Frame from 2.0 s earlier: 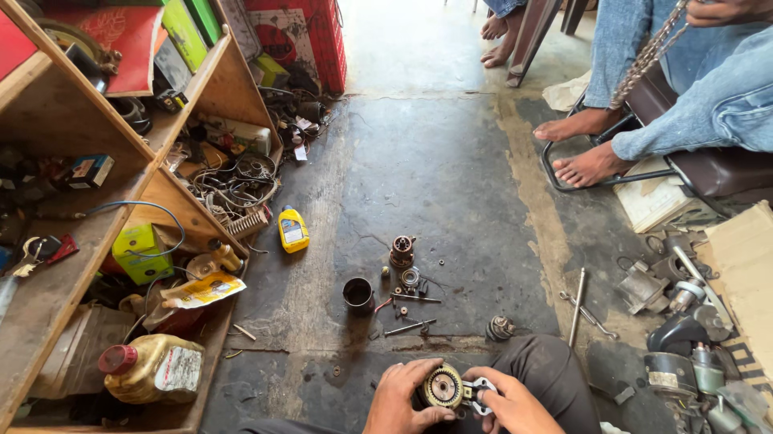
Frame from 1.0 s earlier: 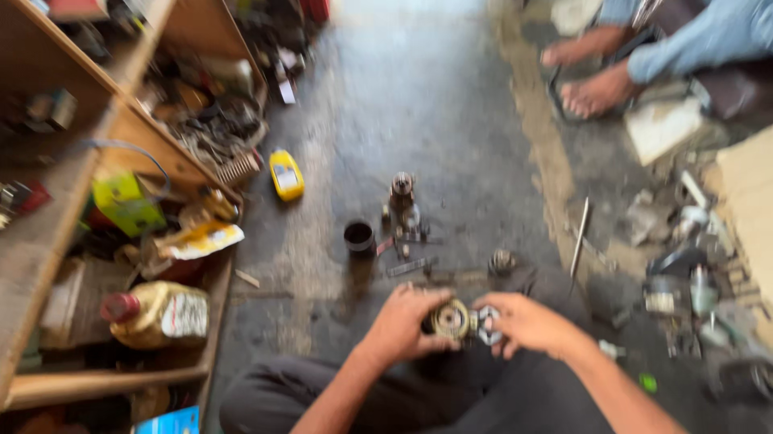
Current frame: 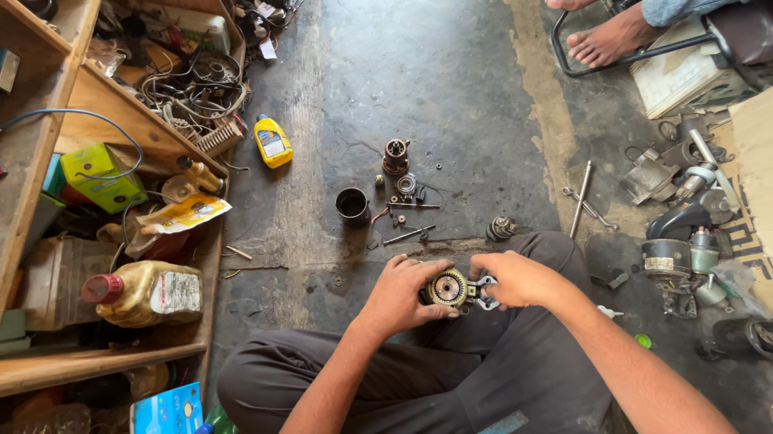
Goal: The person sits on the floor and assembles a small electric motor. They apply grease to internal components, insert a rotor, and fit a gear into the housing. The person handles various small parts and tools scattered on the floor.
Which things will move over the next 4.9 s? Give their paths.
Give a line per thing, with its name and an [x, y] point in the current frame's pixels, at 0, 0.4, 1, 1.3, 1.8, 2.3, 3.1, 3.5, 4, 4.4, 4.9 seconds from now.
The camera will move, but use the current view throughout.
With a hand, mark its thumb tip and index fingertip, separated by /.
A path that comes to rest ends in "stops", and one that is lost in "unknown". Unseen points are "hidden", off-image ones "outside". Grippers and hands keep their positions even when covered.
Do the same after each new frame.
silver metal motor housing: [464, 292] [463, 290] [464, 292] [464, 292] [463, 290] [463, 291] [470, 293] [462, 282] [412, 268] [436, 282] [488, 238]
cream ring gear and drive shaft assembly: [448, 288] [448, 287] [447, 288] [447, 289] [448, 286] [448, 288] [450, 288] [451, 288] [388, 273] [419, 291] [469, 228]
left hand: [454, 318]/[449, 261] [455, 317]/[449, 261] [453, 318]/[448, 260] [453, 317]/[448, 261] [455, 317]/[448, 260] [455, 319]/[448, 261] [454, 313]/[459, 276] [461, 315]/[452, 267] [434, 297]/[396, 250] [446, 303]/[422, 262] [461, 248]/[434, 168]
right hand: [486, 292]/[477, 277] [487, 291]/[476, 275] [488, 292]/[477, 275] [486, 293]/[477, 276] [489, 291]/[477, 275] [489, 293]/[479, 274] [537, 285]/[530, 282] [528, 285]/[524, 280] [471, 300]/[448, 294] [493, 278]/[473, 264] [534, 207]/[504, 212]

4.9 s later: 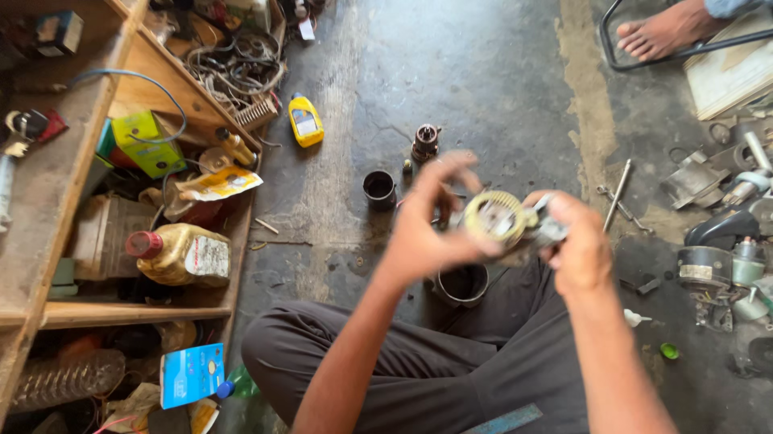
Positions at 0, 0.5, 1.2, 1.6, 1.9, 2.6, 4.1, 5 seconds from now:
silver metal motor housing: [513, 229] [502, 198] [499, 202] [495, 201] [495, 209] [497, 215] [493, 242] [474, 258]
cream ring gear and drive shaft assembly: [495, 218] [492, 179] [492, 180] [487, 174] [481, 191] [486, 200] [473, 231] [448, 238]
left hand: [488, 234]/[465, 155] [491, 233]/[469, 170] [486, 233]/[461, 166] [451, 196]/[460, 163] [461, 198]/[472, 175] [474, 209]/[478, 183] [477, 247]/[480, 203] [429, 251]/[481, 213]
right hand: [562, 202]/[531, 206] [557, 172]/[527, 176] [548, 182]/[519, 178] [541, 174]/[515, 176] [537, 190]/[512, 189] [529, 197]/[511, 197] [527, 249]/[510, 230] [556, 245]/[499, 248]

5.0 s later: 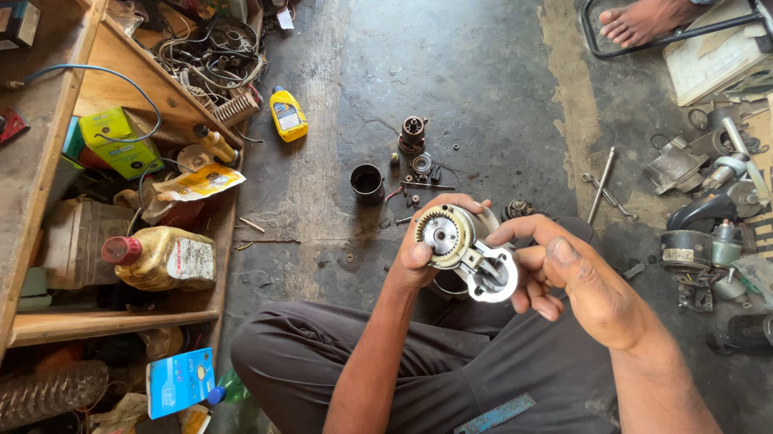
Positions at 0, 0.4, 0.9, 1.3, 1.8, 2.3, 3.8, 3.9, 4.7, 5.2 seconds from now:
silver metal motor housing: [471, 254] [472, 251] [467, 252] [462, 253] [460, 259] [468, 258] [492, 269] [486, 278] [462, 279] [453, 274]
cream ring gear and drive shaft assembly: [443, 234] [446, 231] [445, 229] [445, 229] [447, 232] [456, 232] [475, 258] [472, 269] [451, 271] [485, 252]
left hand: [425, 249]/[477, 207] [425, 239]/[477, 206] [423, 230]/[479, 208] [417, 221]/[473, 209] [417, 214]/[469, 216] [430, 215]/[468, 210] [466, 257]/[461, 233] [465, 271]/[458, 244] [456, 304]/[440, 252] [463, 301]/[442, 249]
right hand: [559, 241]/[497, 244] [537, 245]/[496, 245] [523, 257]/[492, 249] [516, 260]/[487, 252] [510, 267]/[486, 259] [513, 270]/[493, 255] [527, 266]/[511, 254] [525, 269]/[507, 261] [461, 305]/[466, 242] [486, 276]/[491, 227]

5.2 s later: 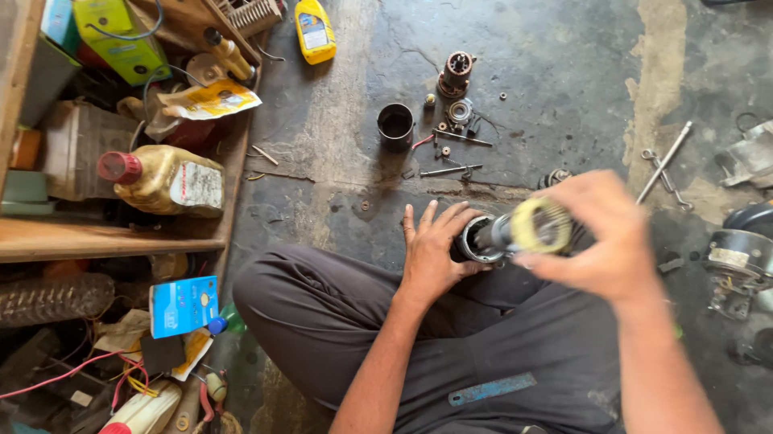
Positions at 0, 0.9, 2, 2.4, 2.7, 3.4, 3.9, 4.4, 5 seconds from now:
silver metal motor housing: [483, 240] [496, 245] [493, 241] [488, 241] [489, 240] [490, 244] [489, 246] [504, 246] [504, 247]
cream ring gear and drive shaft assembly: [531, 229] [515, 150] [516, 164] [516, 164] [516, 164] [516, 164] [516, 164] [516, 164] [526, 162]
left hand: [489, 270]/[476, 211] [495, 266]/[494, 249] [497, 266]/[489, 245] [494, 264]/[486, 244] [492, 266]/[485, 246] [492, 266]/[486, 244] [495, 263]/[486, 235] [490, 271]/[479, 215] [494, 272]/[478, 216]
right hand: [526, 255]/[546, 200] [513, 146]/[533, 148] [506, 251]/[509, 233] [505, 249]/[510, 232] [512, 250]/[511, 238] [506, 248]/[507, 237] [503, 244]/[504, 232] [556, 178]/[554, 133] [529, 173]/[538, 139]

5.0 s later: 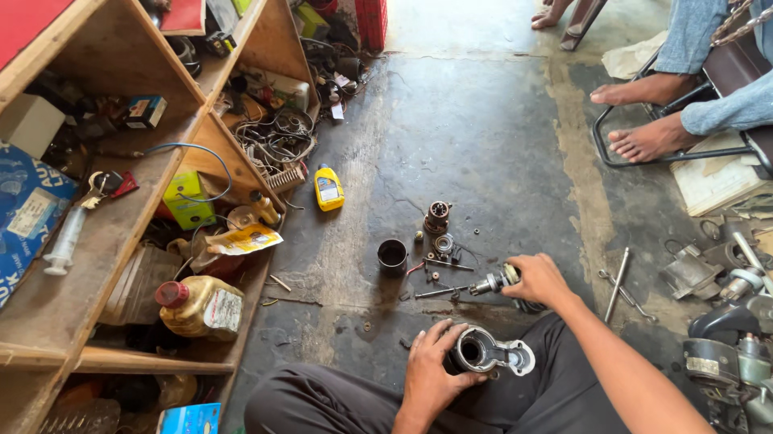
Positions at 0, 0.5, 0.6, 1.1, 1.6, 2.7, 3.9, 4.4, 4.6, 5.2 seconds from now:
silver metal motor housing: [489, 353] [489, 350] [488, 351] [473, 353] [477, 356] [489, 356] stops
cream ring gear and drive shaft assembly: [499, 280] [530, 308] [517, 325] [477, 344] [479, 345] [474, 349] [476, 349] stops
left hand: [483, 379]/[463, 325] [481, 376]/[462, 323] [481, 377]/[461, 322] [482, 379]/[462, 321] [483, 376]/[463, 322] [487, 380]/[473, 320] [486, 382]/[484, 327] stops
right hand: [504, 289]/[506, 261] [538, 329]/[529, 281] [527, 349]/[514, 298] [495, 368]/[466, 313] [500, 374]/[461, 318] [506, 365]/[503, 337] [513, 354]/[497, 341] [514, 355]/[500, 343] [513, 356]/[502, 344] [518, 358]/[507, 346]

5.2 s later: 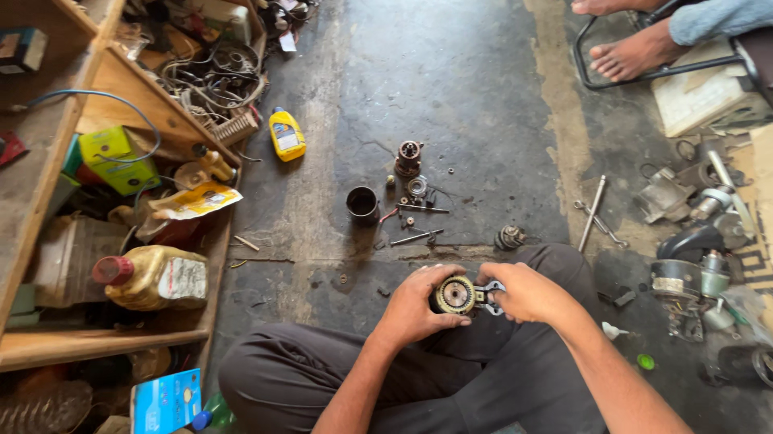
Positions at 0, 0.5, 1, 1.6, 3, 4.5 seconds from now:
silver metal motor housing: [470, 297] [467, 297] [451, 303] stops
small dark metal washer: [343, 278] [343, 278] hidden hidden [418, 268] [442, 284]
left hand: [466, 325]/[459, 271] [437, 320]/[423, 257] [332, 278]/[333, 274] [337, 288]/[335, 277] [408, 258]/[423, 250] [437, 292]/[443, 260]
right hand: [493, 297]/[482, 286] [499, 291]/[491, 272] [525, 280]/[518, 271] [512, 289]/[508, 277] [433, 278]/[433, 255] [453, 302]/[446, 278]

